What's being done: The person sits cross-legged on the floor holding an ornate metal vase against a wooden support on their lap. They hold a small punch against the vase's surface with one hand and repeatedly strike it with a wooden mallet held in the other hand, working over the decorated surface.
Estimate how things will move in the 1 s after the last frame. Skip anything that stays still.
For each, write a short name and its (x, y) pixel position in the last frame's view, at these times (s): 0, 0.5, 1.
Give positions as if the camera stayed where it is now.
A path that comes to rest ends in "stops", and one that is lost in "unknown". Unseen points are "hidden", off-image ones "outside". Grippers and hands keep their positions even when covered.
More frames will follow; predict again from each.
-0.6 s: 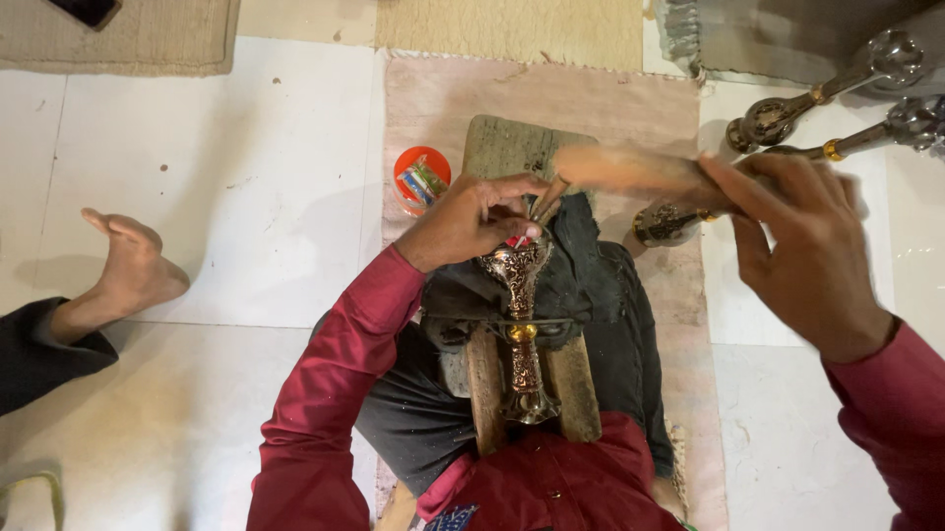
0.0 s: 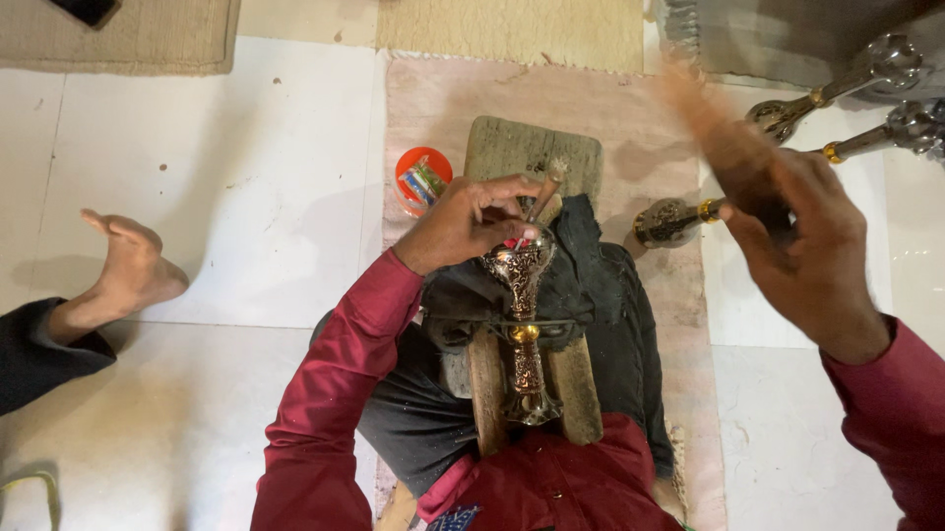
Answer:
wooden mallet: (731, 148) (735, 127) (720, 155)

